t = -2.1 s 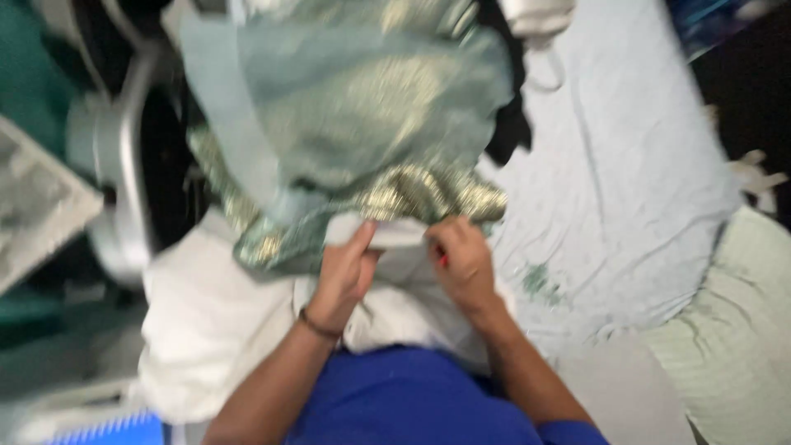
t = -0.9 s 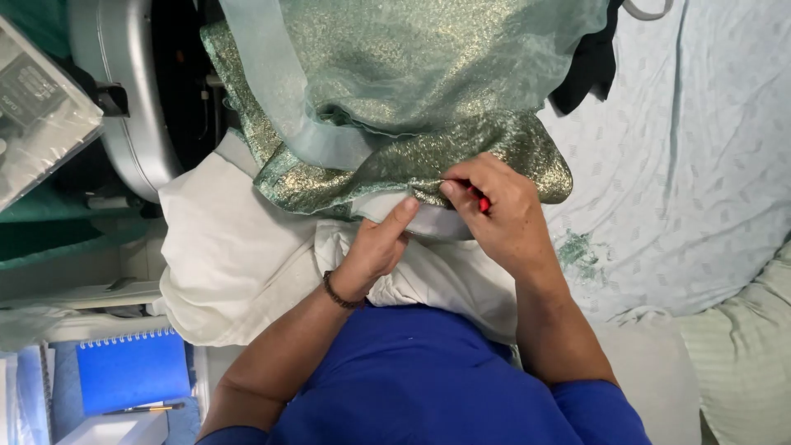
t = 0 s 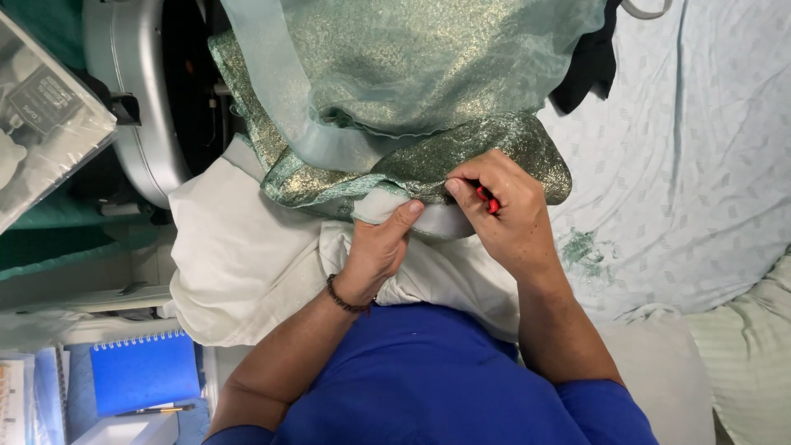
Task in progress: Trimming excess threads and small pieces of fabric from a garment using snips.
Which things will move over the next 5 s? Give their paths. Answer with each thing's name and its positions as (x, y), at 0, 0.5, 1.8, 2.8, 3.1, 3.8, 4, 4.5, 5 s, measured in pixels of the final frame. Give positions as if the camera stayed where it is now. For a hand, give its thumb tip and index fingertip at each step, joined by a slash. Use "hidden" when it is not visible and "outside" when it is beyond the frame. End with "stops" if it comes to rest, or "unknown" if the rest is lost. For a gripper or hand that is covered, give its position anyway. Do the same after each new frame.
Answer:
red thread snips: (487, 200) (488, 199) (490, 199) (493, 203) (494, 201) (471, 213) (470, 213) (504, 201) (481, 208)
left hand: (423, 198)/(414, 182) (430, 199)/(415, 179) (415, 182)/(411, 178) (436, 196)/(422, 167) (436, 193)/(423, 173) (442, 182)/(432, 166) (439, 187)/(431, 169) (392, 181)/(397, 180) (320, 143)/(353, 144)
right hand: (452, 178)/(447, 182) (452, 178)/(446, 182) (462, 185)/(458, 180) (462, 188)/(457, 179) (464, 187)/(464, 168) (451, 217)/(452, 192) (449, 217)/(451, 191) (473, 193)/(476, 166) (455, 206)/(451, 185)

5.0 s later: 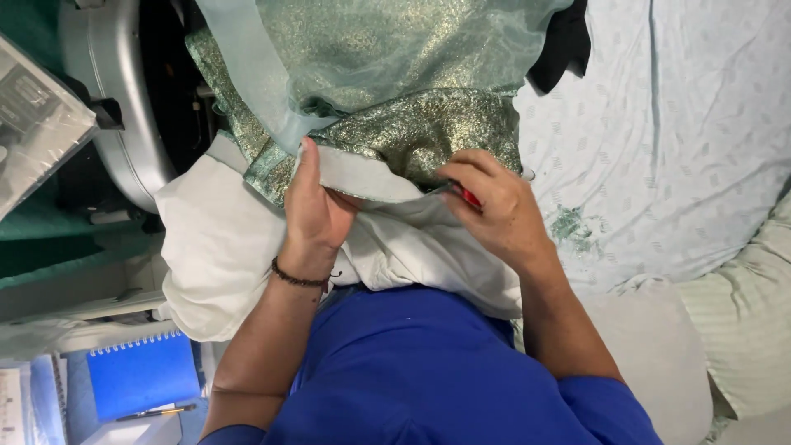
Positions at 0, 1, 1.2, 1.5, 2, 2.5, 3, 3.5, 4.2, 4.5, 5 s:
red thread snips: (467, 195) (431, 178) (436, 178) (447, 173) (452, 200) (447, 194) (448, 195) (455, 177) (459, 163) (456, 165) (451, 165)
green and gold garment with sheer layer: (373, 84) (363, 94) (365, 92) (365, 93) (369, 92) (366, 95) (366, 96) (362, 97) (370, 93) (370, 93) (363, 89)
left hand: (301, 136)/(335, 136) (373, 188)/(379, 172) (363, 188)/(374, 176) (374, 196)/(392, 172) (393, 205)/(394, 151) (410, 210)/(413, 156) (408, 210)/(409, 155) (408, 214)/(411, 159) (381, 216)/(391, 167) (412, 249)/(389, 169) (371, 182)/(392, 137)
right hand: (440, 195)/(435, 173) (402, 178)/(399, 172) (405, 176)/(405, 172) (415, 170)/(415, 163) (442, 207)/(438, 186) (445, 204)/(442, 183) (434, 200)/(434, 180) (428, 188)/(438, 160) (437, 167)/(433, 157) (429, 170)/(429, 161) (427, 169)/(423, 155)

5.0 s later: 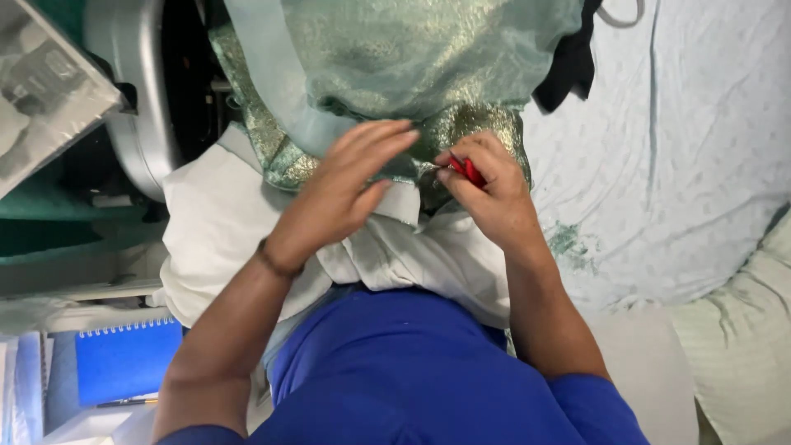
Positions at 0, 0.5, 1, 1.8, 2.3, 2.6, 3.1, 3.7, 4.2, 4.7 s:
red thread snips: (466, 171) (499, 208) (553, 70) (523, 200) (504, 218) (504, 225) (501, 228) (467, 249) (457, 212) (456, 214)
green and gold garment with sheer layer: (387, 90) (388, 91) (399, 99) (394, 111) (387, 111) (388, 114) (381, 113) (384, 119) (381, 117) (378, 117)
left hand: (389, 181)/(415, 137) (383, 153)/(421, 146) (411, 176)/(436, 146) (437, 191)/(452, 179) (450, 190)/(458, 181) (442, 183)/(454, 179) (423, 236)/(434, 229) (432, 219)/(426, 217) (440, 219)/(436, 213) (439, 221)/(435, 214)
right hand: (442, 173)/(439, 159) (490, 204)/(486, 183) (528, 68)/(546, 21) (484, 197)/(500, 179) (466, 212)/(502, 184) (474, 220)/(501, 197) (468, 223)/(496, 202) (439, 245)/(459, 226) (459, 217)/(451, 199) (460, 218)/(451, 202)

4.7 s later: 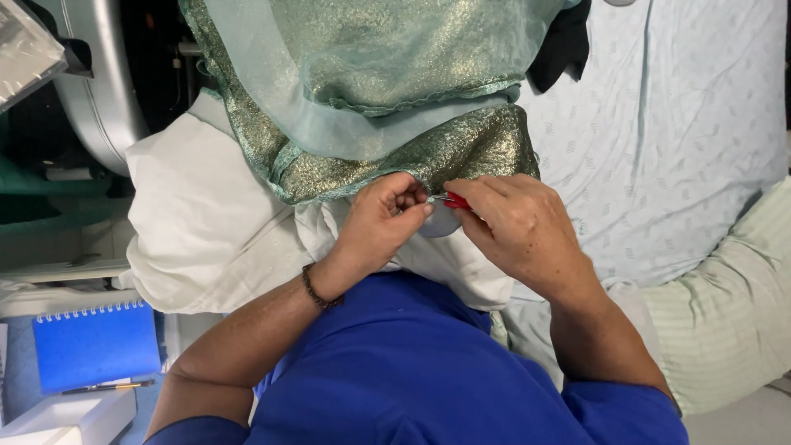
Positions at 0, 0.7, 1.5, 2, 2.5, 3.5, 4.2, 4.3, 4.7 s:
red thread snips: (452, 200) (448, 198) (446, 196) (481, 221) (460, 234) (468, 192) (455, 192) (457, 190) (467, 191)
left hand: (432, 206)/(428, 198) (430, 207)/(429, 201) (433, 207)/(431, 200) (434, 204)/(431, 193) (417, 157)/(415, 173) (446, 203)/(437, 180) (448, 207)/(439, 182) stops
right hand: (457, 204)/(448, 187) (454, 206)/(442, 185) (453, 197)/(449, 175) (441, 234)/(452, 213) (429, 233)/(446, 243) (468, 198)/(460, 177) (461, 190)/(452, 182) (463, 189)/(456, 183) (463, 194)/(463, 174)

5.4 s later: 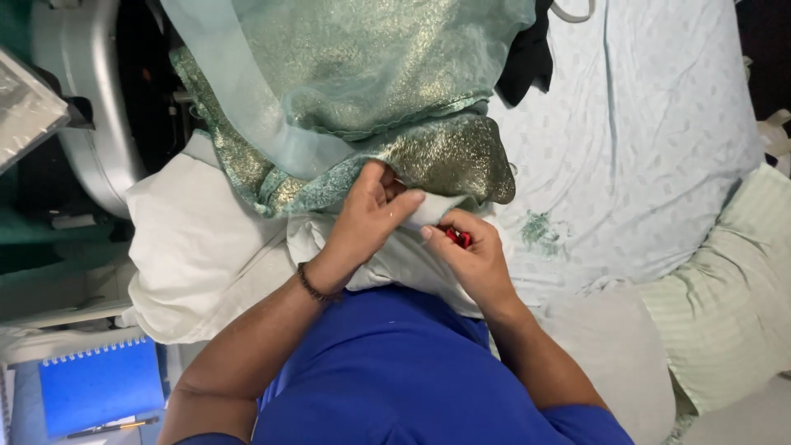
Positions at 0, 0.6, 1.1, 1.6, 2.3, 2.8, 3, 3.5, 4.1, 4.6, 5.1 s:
red thread snips: (457, 236) (464, 241) (483, 234) (445, 200) (439, 197) (435, 199) (432, 201) (482, 193) (456, 241) (454, 250) (452, 213)
green and gold garment with sheer layer: (351, 105) (345, 108) (344, 111) (339, 113) (337, 111) (336, 112) (335, 112) (334, 110) (341, 115) (333, 116) (331, 119)
left hand: (416, 195)/(401, 180) (412, 170)/(407, 183) (423, 205)/(412, 187) (425, 206)/(420, 182) (423, 204)/(420, 180) (422, 207)/(419, 189) (422, 207)/(418, 193) (423, 210)/(418, 180) (410, 183)/(398, 190) (407, 186)/(392, 180) (431, 215)/(412, 191)
right hand: (425, 232)/(432, 235) (429, 238)/(441, 243) (468, 244)/(471, 222) (444, 208)/(437, 188) (442, 201)/(436, 186) (435, 207)/(430, 190) (436, 196)/(430, 192) (455, 202)/(461, 180) (430, 237)/(440, 249) (426, 246)/(440, 257) (444, 216)/(441, 200)

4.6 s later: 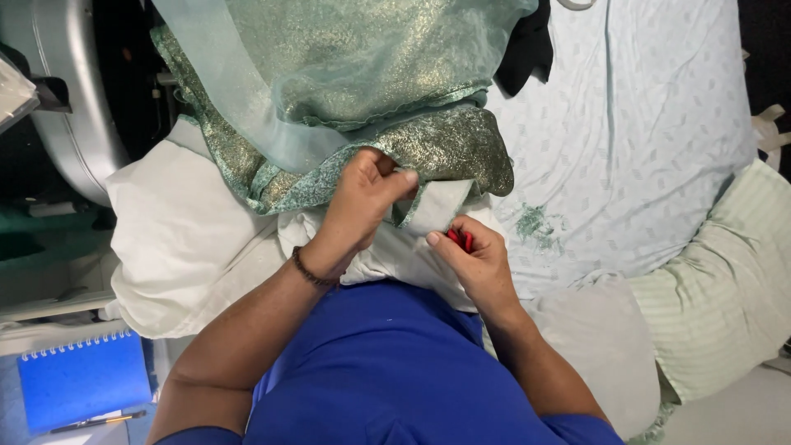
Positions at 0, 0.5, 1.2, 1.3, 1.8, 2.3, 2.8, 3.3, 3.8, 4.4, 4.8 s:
red thread snips: (460, 240) (462, 201) (447, 192) (445, 190) (441, 195) (449, 191) (455, 228) (462, 242) (483, 251) (462, 205) (457, 203)
left hand: (415, 174)/(399, 167) (439, 203)/(420, 177) (428, 205)/(420, 176) (427, 204)/(420, 176) (431, 207)/(427, 180) (437, 204)/(425, 169) (412, 169)/(399, 167) (412, 161)/(396, 177) (434, 211)/(432, 186) stops
right hand: (431, 236)/(446, 247) (453, 204)/(451, 187) (450, 197)/(444, 182) (446, 198)/(442, 181) (451, 191)/(448, 170) (456, 184)/(454, 168) (428, 223)/(440, 234) (432, 239)/(450, 252) (459, 260)/(459, 236) (461, 209)/(455, 192) (459, 209)/(452, 192)

